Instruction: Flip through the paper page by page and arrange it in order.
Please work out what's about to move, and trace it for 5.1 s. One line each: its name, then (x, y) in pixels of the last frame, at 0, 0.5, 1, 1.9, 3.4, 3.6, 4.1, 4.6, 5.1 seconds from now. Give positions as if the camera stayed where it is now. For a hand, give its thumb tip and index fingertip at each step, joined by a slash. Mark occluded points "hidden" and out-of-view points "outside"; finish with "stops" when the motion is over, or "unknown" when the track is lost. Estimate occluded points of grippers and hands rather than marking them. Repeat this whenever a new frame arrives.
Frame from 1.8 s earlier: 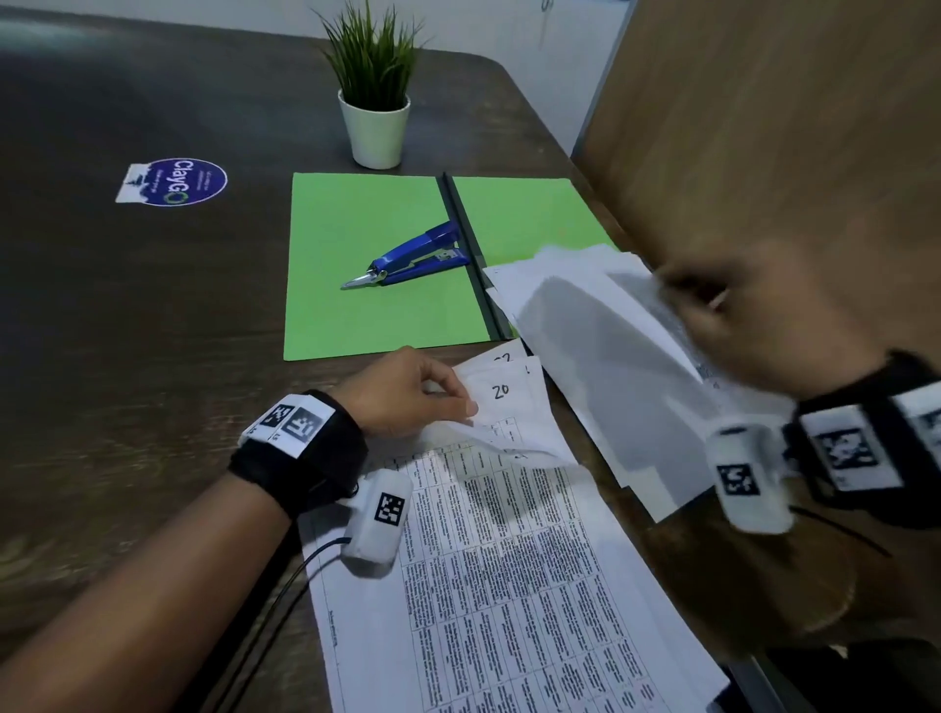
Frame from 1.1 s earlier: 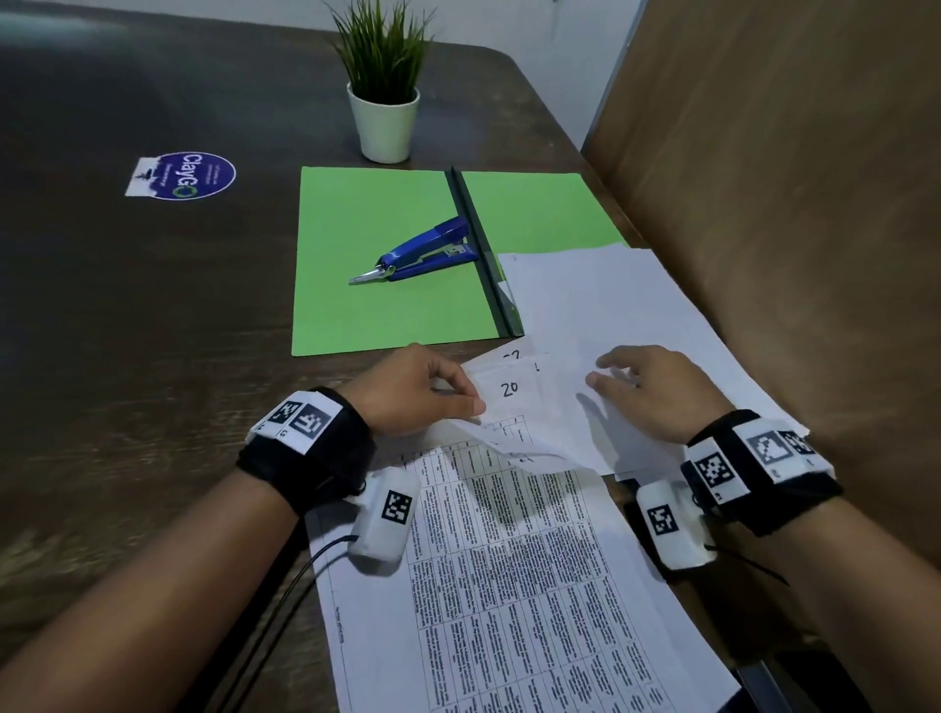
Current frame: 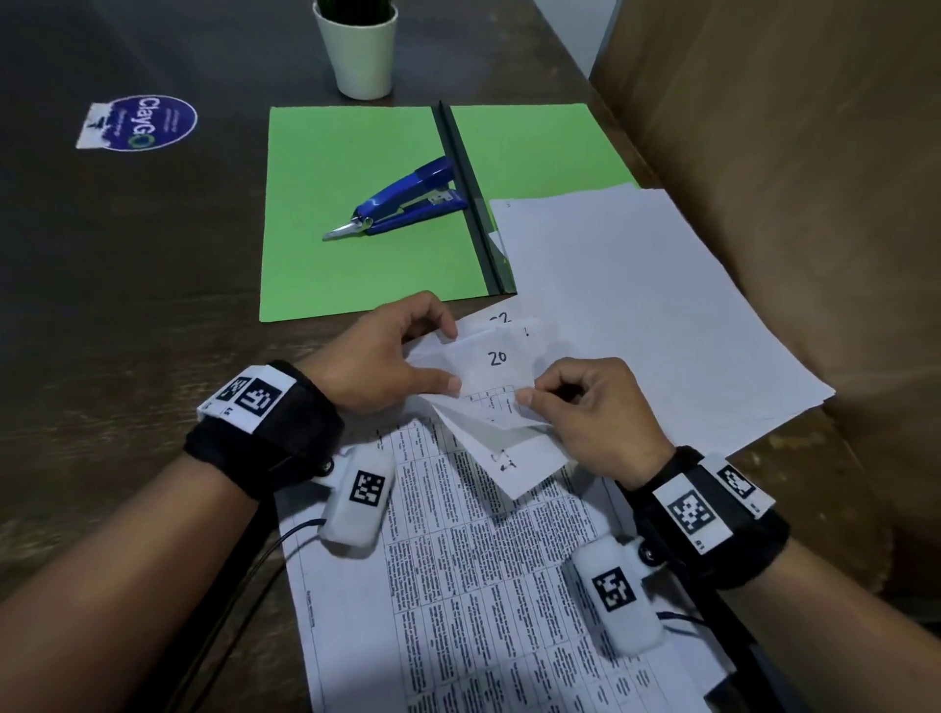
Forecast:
stack of numbered printed pages: (485, 544) (485, 543) (485, 545) (485, 544) (479, 521) (476, 512) (467, 505) (467, 494) (469, 502)
left hand: (463, 388)/(454, 342) (461, 383)/(460, 341) (450, 396)/(462, 338) (465, 343)/(453, 362) (462, 390)/(467, 341) (474, 373)/(471, 341) (463, 397)/(469, 337) (453, 316)/(473, 344) (464, 396)/(469, 338)
right hand: (521, 390)/(537, 410) (514, 388)/(523, 407) (501, 406)/(518, 368) (497, 435)/(504, 336) (508, 410)/(518, 393) (505, 406)/(522, 425) (503, 413)/(506, 367) (521, 376)/(544, 443) (499, 413)/(501, 375)

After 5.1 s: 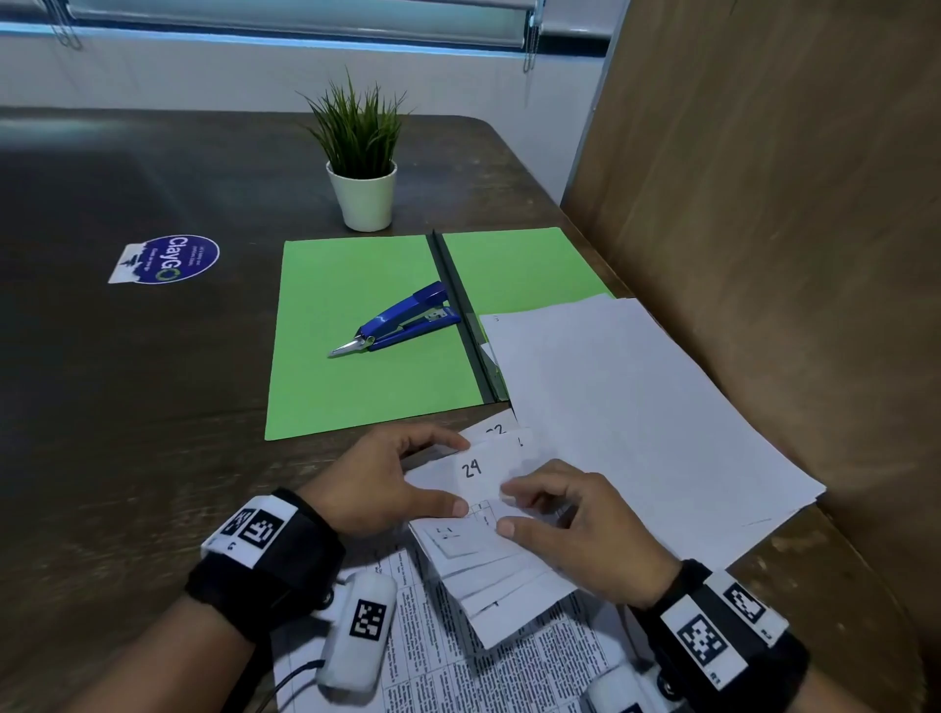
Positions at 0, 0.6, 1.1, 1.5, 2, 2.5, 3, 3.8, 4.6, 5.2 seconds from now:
stack of numbered printed pages: (473, 629) (481, 647) (477, 656) (477, 658) (482, 659) (483, 660) (479, 666) (481, 654) (491, 662) (493, 662)
paper sheet numbered 9: hidden hidden hidden hidden hidden hidden (491, 491) (529, 527) (725, 369) (637, 422)
left hand: (464, 510)/(467, 450) (459, 481)/(453, 493) (445, 430)/(470, 480) (455, 448)/(461, 478) (458, 497)/(465, 451) (465, 477)/(455, 489) (467, 449)/(464, 496) (463, 504)/(454, 494) (472, 447)/(457, 477) (463, 459)/(448, 490)
right hand: (499, 527)/(500, 486) (504, 519)/(504, 467) (509, 523)/(509, 516) (504, 542)/(511, 544) (504, 513)/(508, 459) (503, 506)/(506, 478) (492, 538)/(509, 466) (555, 472)/(575, 496) (802, 242)/(811, 272) (604, 478)/(612, 466)

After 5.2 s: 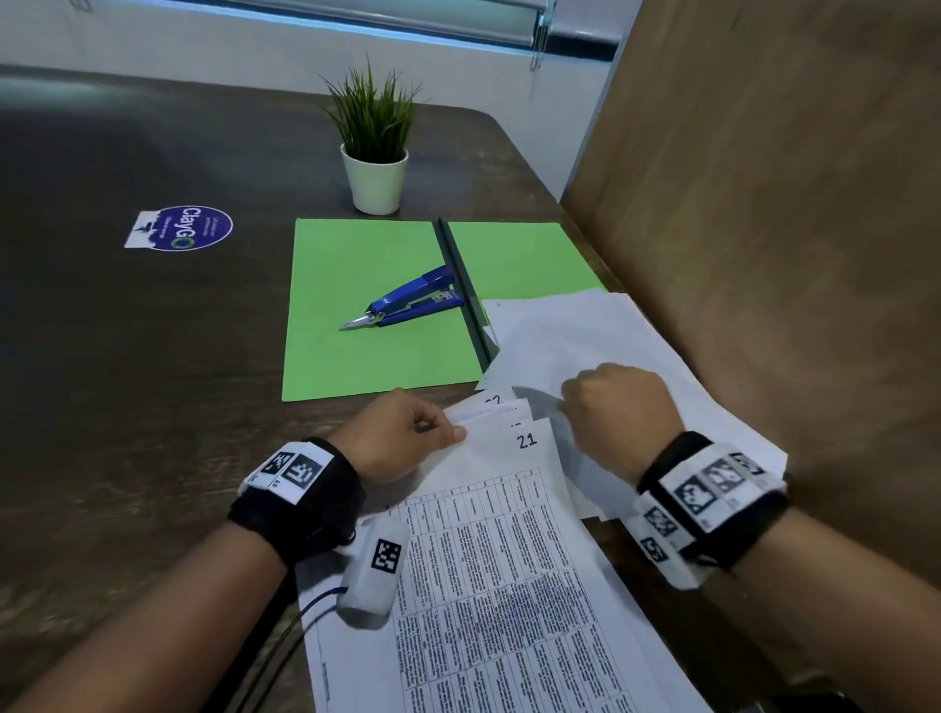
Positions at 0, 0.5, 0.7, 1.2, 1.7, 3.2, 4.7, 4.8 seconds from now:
paper sheet numbered 10: hidden (507, 430) (503, 435) (492, 449) (507, 468) (722, 324) (659, 426) (659, 426)
left hand: (467, 425)/(453, 451) (466, 420)/(443, 453) (468, 428)/(455, 452) (463, 471)/(459, 442) (474, 465)/(465, 443) (459, 459)/(475, 397) (452, 432)/(454, 425) (454, 430)/(457, 425)
right hand: (591, 450)/(601, 436) (535, 417)/(546, 426) (526, 470)/(544, 445) (521, 480)/(538, 461) (523, 457)/(530, 469) (802, 211)/(803, 234) (554, 464)/(547, 421) (538, 446)/(536, 452)

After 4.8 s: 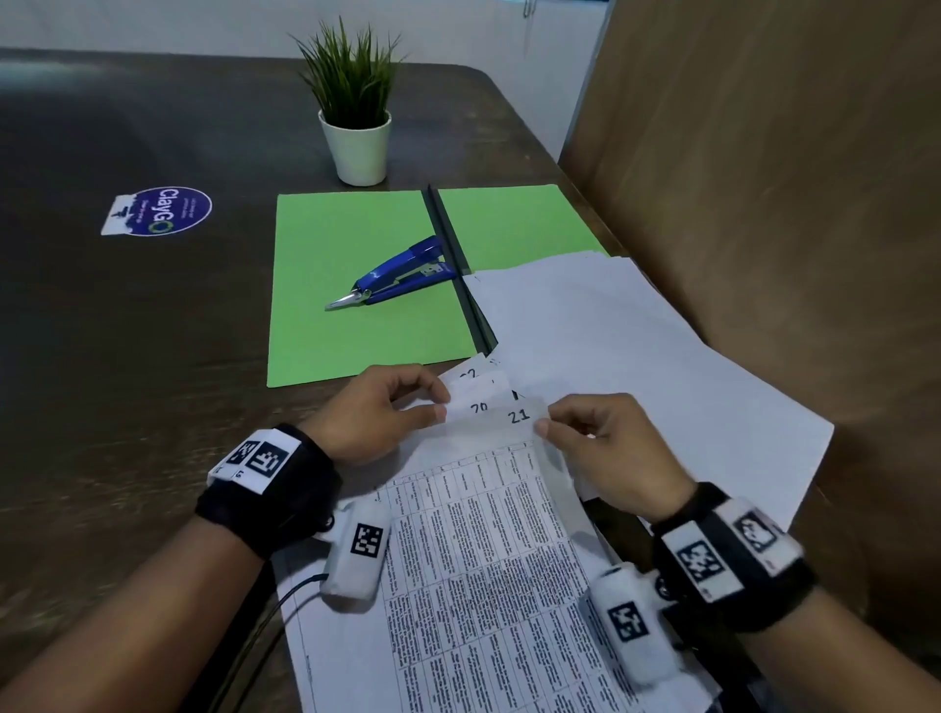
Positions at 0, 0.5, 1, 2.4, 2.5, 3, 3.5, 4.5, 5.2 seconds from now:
left hand: (445, 409)/(448, 404) (441, 401)/(450, 399) (449, 413)/(450, 419) (447, 418)/(435, 418) (445, 419)/(428, 420) (434, 379)/(441, 425) (444, 415)/(434, 420) (436, 416)/(429, 423) (435, 389)/(435, 423)
right hand: (532, 424)/(530, 429) (533, 394)/(490, 441) (493, 461)/(512, 406) (480, 479)/(487, 494) (480, 460)/(483, 465) (486, 472)/(498, 486) (484, 454)/(481, 473) (490, 455)/(490, 426) (488, 465)/(497, 473)

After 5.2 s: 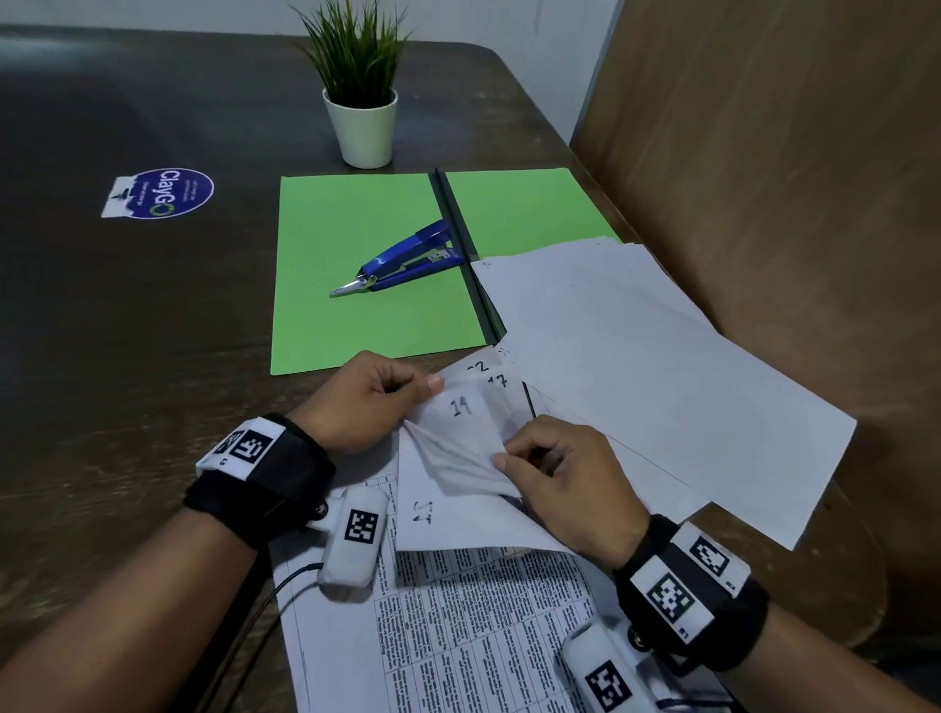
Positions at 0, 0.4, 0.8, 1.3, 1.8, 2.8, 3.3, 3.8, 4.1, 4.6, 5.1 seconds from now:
paper sheet numbered 11: hidden hidden hidden hidden hidden (483, 408) (473, 405) (465, 407) (491, 430) (585, 505) (731, 284)
left hand: (443, 379)/(441, 414) (446, 411)/(430, 415) (440, 387)/(440, 413) (443, 409)/(429, 411) (446, 395)/(439, 410) (450, 439)/(455, 406) (449, 443)/(452, 427) (451, 447)/(453, 436) (446, 444)/(450, 431) (439, 445)/(440, 433) (438, 447)/(437, 430)
right hand: (496, 458)/(506, 466) (490, 446)/(495, 451) (500, 453)/(502, 456) (484, 468)/(485, 472) (492, 454)/(505, 412) (495, 460)/(494, 453) (494, 431)/(497, 463) (496, 419)/(504, 447) (546, 386)/(548, 420) (631, 451)/(669, 476) (772, 170)/(784, 187)

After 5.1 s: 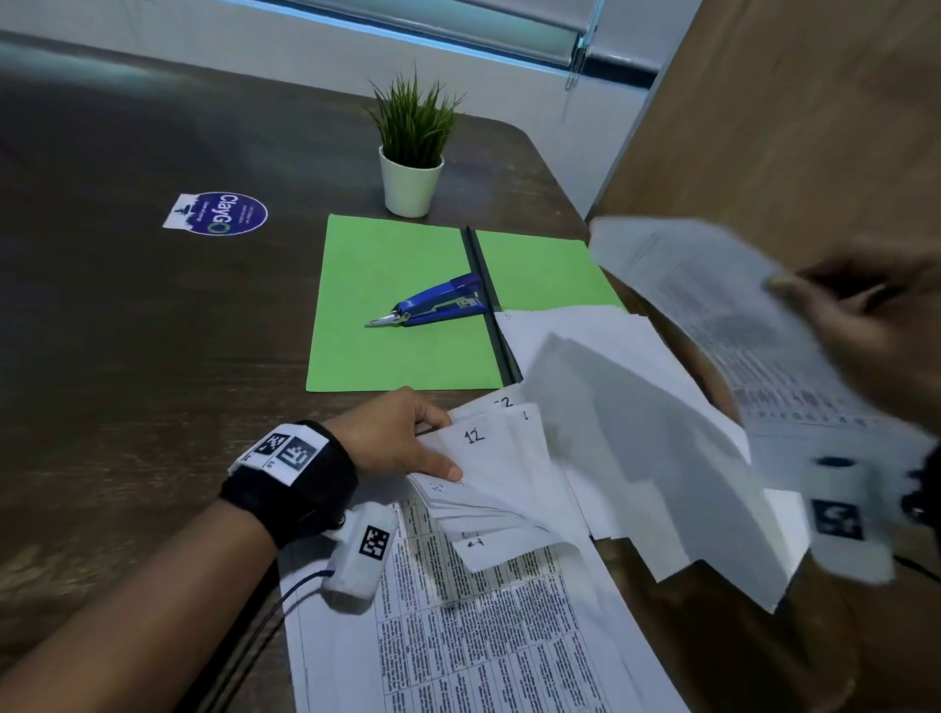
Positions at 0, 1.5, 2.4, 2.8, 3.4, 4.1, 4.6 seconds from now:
paper sheet numbered 11: (750, 360) (657, 442) (657, 442) (657, 442) hidden hidden hidden
paper sheet numbered 12: (493, 463) (487, 466) (534, 474) (594, 519) (686, 458) (653, 446) (630, 430)
right hand: (773, 277)/(781, 291) (500, 475)/(514, 485) (593, 422)/(578, 437) (617, 472)/(638, 498) (746, 355)/(757, 362) (548, 415)/(560, 416) (545, 455)/(537, 470)

